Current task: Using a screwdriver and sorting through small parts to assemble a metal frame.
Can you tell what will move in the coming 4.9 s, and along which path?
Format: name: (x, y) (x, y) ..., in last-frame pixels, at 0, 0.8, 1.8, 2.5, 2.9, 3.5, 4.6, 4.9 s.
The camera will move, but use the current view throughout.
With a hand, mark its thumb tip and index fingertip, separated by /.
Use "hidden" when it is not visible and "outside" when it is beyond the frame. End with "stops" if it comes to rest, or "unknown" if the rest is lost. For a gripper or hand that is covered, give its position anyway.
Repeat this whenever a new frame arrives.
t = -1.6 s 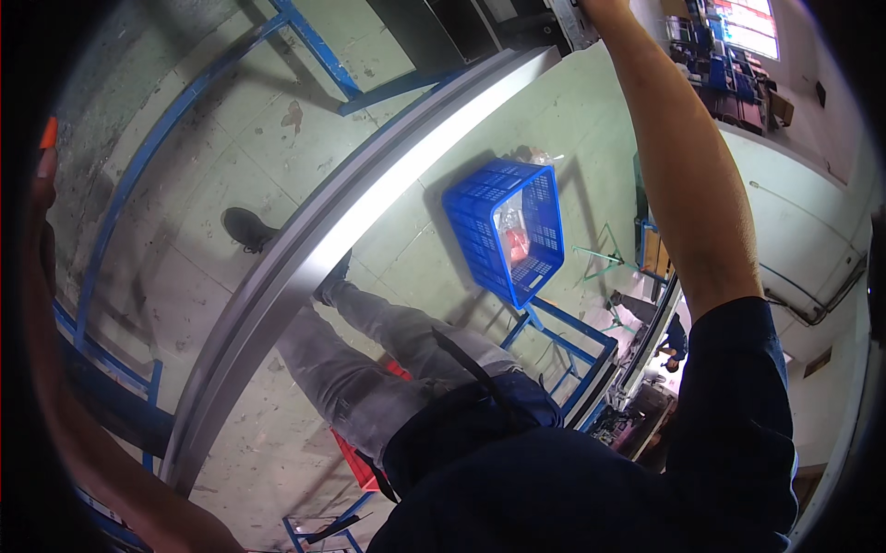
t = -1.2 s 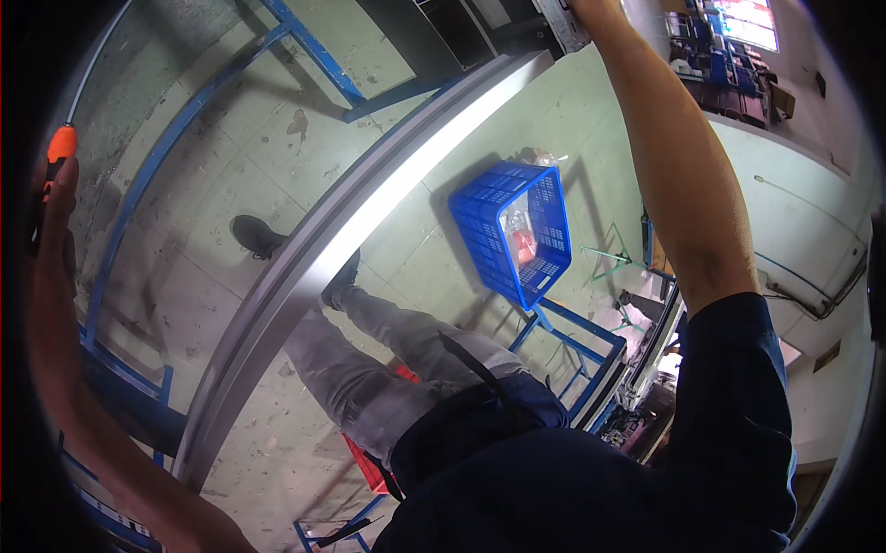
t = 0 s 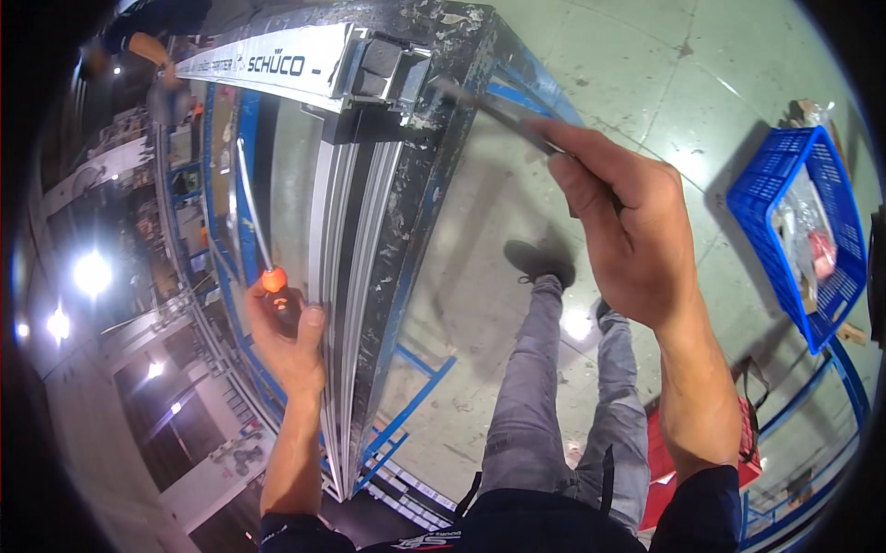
orange and black screwdriver: (273, 276) (279, 287) (271, 293) (280, 281) (291, 276) (308, 262) (260, 349) (291, 423)
thin metal file: (501, 116) (458, 92) (473, 83) (464, 85) (469, 116) (386, 224) (301, 368) (287, 409)
left hand: (317, 306)/(276, 279) (303, 316)/(278, 286) (296, 318)/(277, 291) (295, 314)/(281, 279) (318, 305)/(295, 278) (354, 301)/(315, 271) (262, 357)/(273, 350) (287, 431)/(299, 410)
right hand: (564, 162)/(551, 135) (506, 115)/(502, 107) (455, 60)/(439, 35) (509, 90)/(487, 67) (530, 147)/(521, 120) (454, 233)/(384, 112) (268, 330)/(300, 341) (262, 389)/(285, 387)

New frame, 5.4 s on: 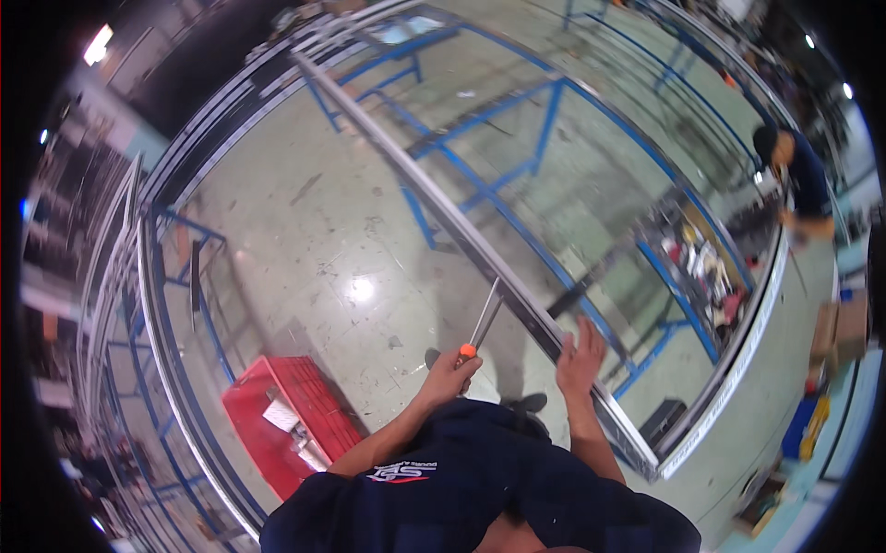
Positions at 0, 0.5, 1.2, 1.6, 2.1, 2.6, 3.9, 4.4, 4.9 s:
orange and black screwdriver: (469, 348) (300, 302) (288, 341) (297, 277) (213, 190) hidden (232, 152) (233, 147) (237, 157)
thin metal file: (486, 329) (301, 280) (299, 272) (298, 269) (214, 186) hidden (237, 151) (238, 146) (241, 156)
left hand: (478, 362)/(473, 369) (311, 301)/(314, 308) (295, 334)/(298, 340) (292, 278)/(295, 280) (220, 188)/(221, 191) (248, 205)/(249, 215) (236, 150)/(236, 153) (237, 146)/(237, 149) (243, 155)/(242, 157)
right hand: (567, 336)/(580, 323) (522, 302)/(547, 275) (350, 130)/(358, 107) (319, 90)/(324, 74) (300, 68)/(303, 56) (295, 63)/(298, 54) (296, 62)/(308, 44) (296, 61)/(308, 44) (286, 64)/(293, 58)

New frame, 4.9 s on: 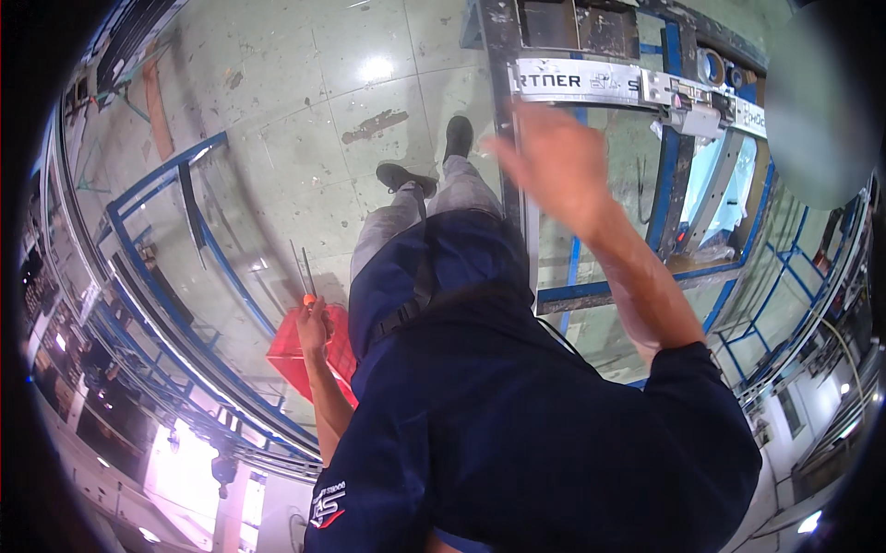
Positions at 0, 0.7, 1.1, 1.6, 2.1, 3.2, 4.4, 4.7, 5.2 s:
orange and black screwdriver: (309, 299) (357, 330) (368, 312) (351, 305) (458, 338) (481, 419) (495, 473) (500, 461) (474, 473)
thin metal file: (309, 274) (351, 310) (355, 297) (334, 298) (449, 343) (481, 423) hidden hidden hidden
left hand: (320, 297)/(323, 307) (366, 325)/(372, 333) (374, 305)/(384, 311) (351, 301)/(366, 299) (447, 333)/(456, 324) (473, 421)/(475, 413) (491, 474)/(491, 472) (499, 461)/(500, 461) (480, 470)/(482, 470)
right hand: (479, 157)/(510, 102) (429, 164)/(398, 113) (546, 92)/(541, 42) (337, 58)/(332, 43) (218, 253)/(218, 241) (363, 403)/(361, 399) (431, 455)/(431, 453) (450, 456)/(448, 451) (429, 470)/(428, 466)

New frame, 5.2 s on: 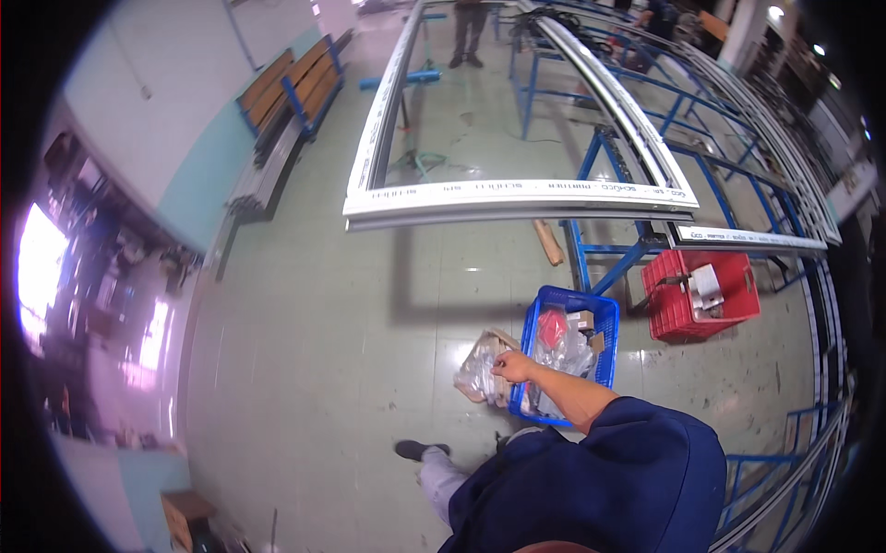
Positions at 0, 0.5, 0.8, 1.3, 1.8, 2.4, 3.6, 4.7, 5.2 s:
orange and black screwdriver: (396, 487) (262, 376) (244, 296) (255, 201) (270, 143) hidden (350, 49) (435, 7) (467, 13)
thin metal file: hidden hidden (247, 282) hidden hidden hidden hidden (439, 6) (471, 12)
left hand: (400, 501)/(405, 508) (268, 377)/(269, 380) (249, 295)/(247, 298) (253, 210)/(250, 213) (273, 142)/(270, 143) (300, 113)/(298, 115) (354, 48)/(353, 49) (435, 6)/(433, 6) (467, 12)/(464, 11)
right hand: (493, 372)/(497, 369) (440, 381)/(445, 381) (365, 337)/(376, 347) (371, 200)/(377, 200) (327, 159)/(333, 165) (372, 61)/(375, 65) (407, 28)/(408, 31) (446, 27)/(446, 29) (479, 16)/(478, 18)

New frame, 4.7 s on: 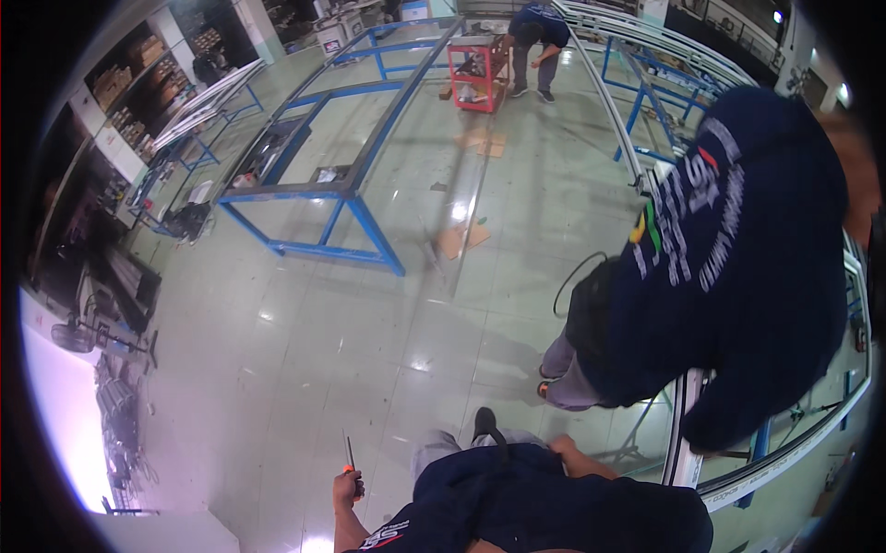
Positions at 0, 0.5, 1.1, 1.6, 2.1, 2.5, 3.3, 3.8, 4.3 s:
orange and black screwdriver: (347, 467) (378, 351) (409, 198) (457, 177) (466, 99) (476, 67) (481, 37) stops
thin metal file: (352, 455) (385, 343) (416, 194) (448, 135) (471, 97) (477, 66) hidden hidden hidden
left hand: (359, 474)/(358, 480) (387, 358)/(383, 366) (414, 205)/(411, 206) (460, 179)/(459, 182) (470, 103)/(468, 104) (481, 70)/(480, 71) (485, 37)/(486, 38) (486, 36)/(487, 40) (460, 47)/(461, 49)
right hand: (541, 449)/(544, 449) (527, 336)/(529, 343) (542, 251)/(541, 258) (585, 139)/(585, 144) (562, 127)/(559, 129) (561, 101)/(561, 103) (554, 82)/(555, 85) (549, 63)/(549, 67) (539, 54)/(541, 59)

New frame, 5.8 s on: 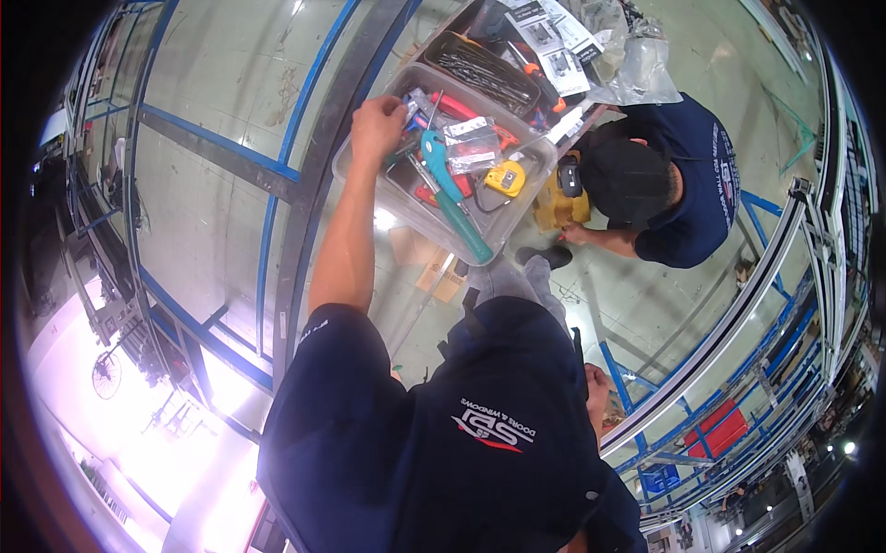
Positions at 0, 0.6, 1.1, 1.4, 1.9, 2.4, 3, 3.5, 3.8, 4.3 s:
left hand: (404, 105)/(398, 102) (380, 120)/(367, 120) (422, 97)/(413, 92) (419, 88)/(411, 85) (419, 84)/(409, 86) (389, 106)/(381, 102) (422, 100)/(425, 90) (423, 104)/(426, 91) (421, 100)/(428, 87) (420, 100)/(418, 94)

